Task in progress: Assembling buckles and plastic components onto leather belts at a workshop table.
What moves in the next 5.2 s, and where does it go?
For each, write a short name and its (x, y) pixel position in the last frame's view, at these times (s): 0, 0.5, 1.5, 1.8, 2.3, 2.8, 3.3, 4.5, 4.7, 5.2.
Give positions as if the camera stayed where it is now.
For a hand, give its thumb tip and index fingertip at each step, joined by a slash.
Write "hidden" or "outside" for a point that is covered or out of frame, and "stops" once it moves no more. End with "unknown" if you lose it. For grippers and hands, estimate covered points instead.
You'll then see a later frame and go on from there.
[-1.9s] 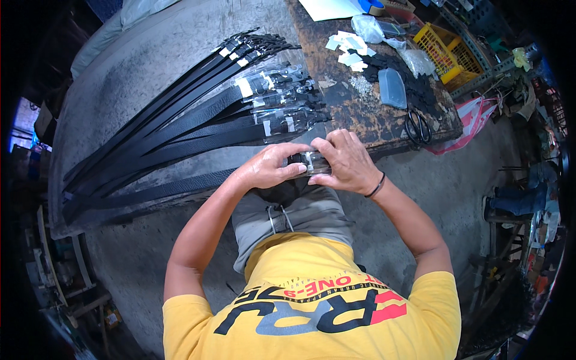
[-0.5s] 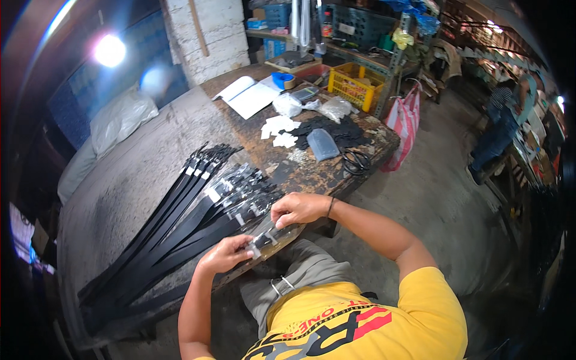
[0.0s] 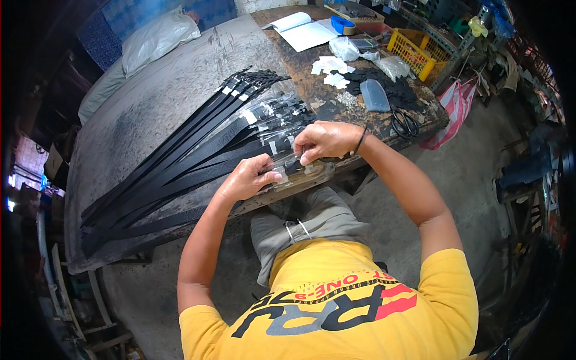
black leather belt with buckle: (184, 218) (188, 216) (185, 217) (188, 217) (183, 224) (212, 212) (172, 188) (185, 177) (187, 179) (193, 173)
black leather belt with buckle: (167, 140) (167, 140) (167, 140) (167, 140) (167, 140) (167, 140) (167, 140) (167, 140) (167, 140) (177, 151)
clear plastic buckle sleeve: (290, 167) (293, 157) (294, 153) (296, 161) hidden hidden hidden (284, 132) (276, 129) (278, 125)
left hand: (281, 178)/(273, 175) (272, 171)/(265, 172) (272, 169)/(267, 172) (289, 173)/(283, 169) (289, 189)/(277, 163) (197, 234)/(186, 212) (86, 231)/(76, 214) (249, 165)/(235, 142) (250, 165)/(231, 142) (249, 167)/(229, 147)
right hand: (303, 164)/(302, 156) (321, 140)/(319, 143) (326, 137)/(325, 139) (318, 180)/(298, 133) (316, 162)/(290, 143) (441, 117)/(439, 104) (404, 120)/(390, 93) (292, 153)/(278, 131) (290, 147)/(281, 119) (239, 78)/(238, 74)

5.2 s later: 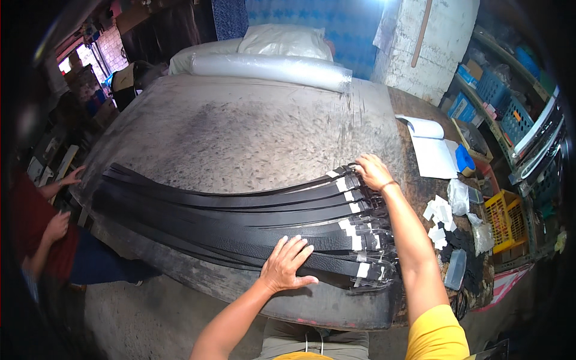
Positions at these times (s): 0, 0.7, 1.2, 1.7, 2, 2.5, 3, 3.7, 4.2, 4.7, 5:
black leather belt with buckle: (248, 193) (253, 183) (263, 211) (287, 266) (295, 285) (280, 294) (301, 289) (272, 275) (267, 281) (275, 287) (272, 286)
left hand: (318, 282)/(310, 248) (318, 284)/(310, 250) (271, 232)/(291, 220) (187, 208)/(194, 201) (182, 214)/(183, 210) (192, 224)/(185, 216) (289, 283)/(288, 268) (274, 287)/(275, 273) (350, 309)/(359, 299) (352, 303)/(360, 296) (349, 297)/(359, 289)
right hand: (356, 169)/(356, 161) (342, 172)/(350, 159) (370, 273)/(394, 249) (457, 304)/(465, 299) (468, 315)/(475, 309) (464, 330)/(474, 323) (427, 315)/(440, 307) (372, 307)/(383, 295) (379, 312)/(387, 305) (370, 308)/(375, 303) (367, 306)/(373, 301)

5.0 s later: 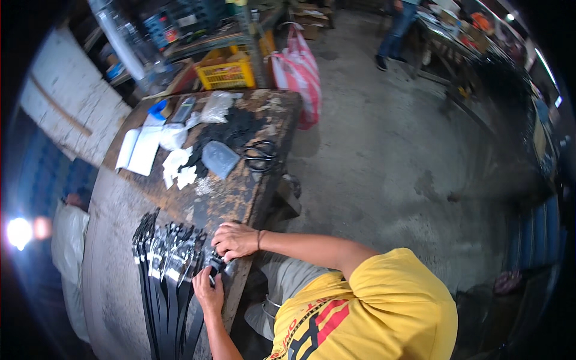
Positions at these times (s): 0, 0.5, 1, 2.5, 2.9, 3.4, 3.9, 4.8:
left hand: (217, 277)/(209, 268) (214, 271)/(206, 262) (218, 273)/(210, 265) (225, 273)/(208, 265) (226, 273)/(212, 265) (227, 271)/(213, 261) (228, 269)/(214, 259) (224, 273)/(206, 266)
right hand: (227, 263)/(226, 254) (360, 196)/(369, 177) (465, 159)/(480, 159) (234, 260)/(223, 254) unknown

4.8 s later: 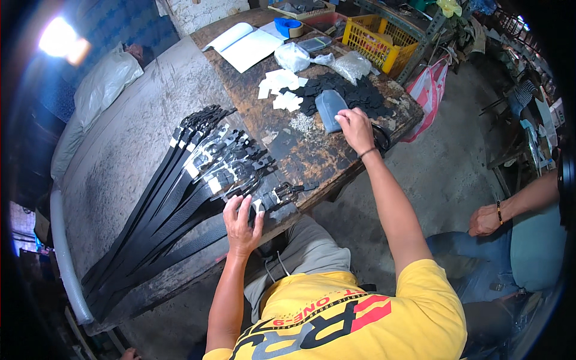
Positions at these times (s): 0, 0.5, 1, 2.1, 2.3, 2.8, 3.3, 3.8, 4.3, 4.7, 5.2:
clear plastic buckle sleeve: hidden hidden hidden (328, 107) (331, 106) (351, 98) (366, 143) (368, 195) (372, 213) (370, 235) (363, 238)
left hand: (259, 214)/(248, 197) (269, 205)/(258, 194) (275, 204)/(262, 193) (263, 215)/(251, 201) (263, 214)/(251, 201) (267, 214)/(253, 199) (287, 201)/(287, 188) (338, 199)/(340, 197) (361, 217)/(364, 215) (373, 229)/(369, 220) (351, 242)/(347, 237)
right hand: (334, 118)/(339, 114) (336, 107)/(350, 100) (340, 100)/(351, 88) (335, 105)/(342, 97) (337, 103)/(343, 97) (351, 102)/(354, 104) (369, 150)/(373, 152) (382, 203)/(399, 195) (366, 227)/(371, 216) (387, 238)/(388, 224) (361, 257)/(360, 250)

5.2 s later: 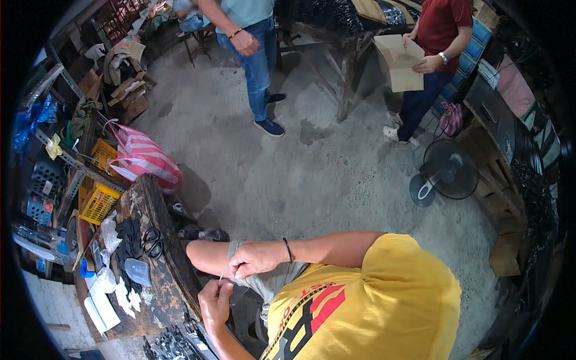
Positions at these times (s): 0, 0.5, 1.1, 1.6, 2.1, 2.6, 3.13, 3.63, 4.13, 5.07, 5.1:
clear plastic buckle sleeve: (225, 274) (225, 273) (218, 287) (212, 300) (202, 313) (197, 312) (217, 311) (219, 311) (207, 314) (204, 310) (203, 310)
left hand: (228, 284)/(227, 286) (256, 287)/(209, 267) (236, 302)/(239, 273) (205, 301)/(217, 280) (179, 326)/(179, 308) (195, 332)/(183, 321) (234, 348)/(216, 311) (209, 324)/(211, 294) (198, 332)/(202, 297) (202, 326)/(199, 297) (202, 325)/(199, 296)
right hand: (240, 279)/(237, 277) (228, 280)/(237, 276) (229, 290)/(226, 281) (197, 284)/(191, 286) (207, 302)/(200, 298) (204, 298)/(202, 295) (209, 301)/(204, 299) (209, 306)/(205, 307) (203, 310)/(194, 311) stops

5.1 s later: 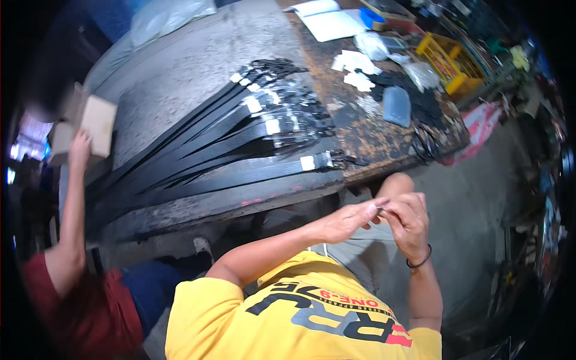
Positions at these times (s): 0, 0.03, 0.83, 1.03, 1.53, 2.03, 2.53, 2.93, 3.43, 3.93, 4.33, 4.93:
clear plastic buckle sleeve: (381, 209) (380, 207) (394, 213) (388, 220) (390, 232) (380, 233) (357, 225) (343, 208) (325, 187) (327, 180) (337, 181) (338, 190)
left hand: (370, 205)/(385, 197) (371, 204)/(386, 196) (391, 222)/(399, 204) (387, 236)/(396, 211) (382, 253)/(391, 223) (374, 253)/(378, 237) (353, 244)/(378, 210) (321, 242)/(341, 215) (314, 163)/(310, 145) (283, 147)/(313, 137) (310, 162)/(321, 163) (309, 179)/(312, 176)
right hand: (384, 211)/(387, 205) (385, 210)/(387, 205) (402, 214)/(404, 211) (399, 225)/(405, 207) (395, 240)/(398, 196) (386, 247)/(381, 203) (368, 224)/(350, 204) (356, 212)/(329, 180) (335, 199)/(340, 173) (333, 218)/(333, 194) (348, 218)/(343, 197) (360, 219)/(348, 205)

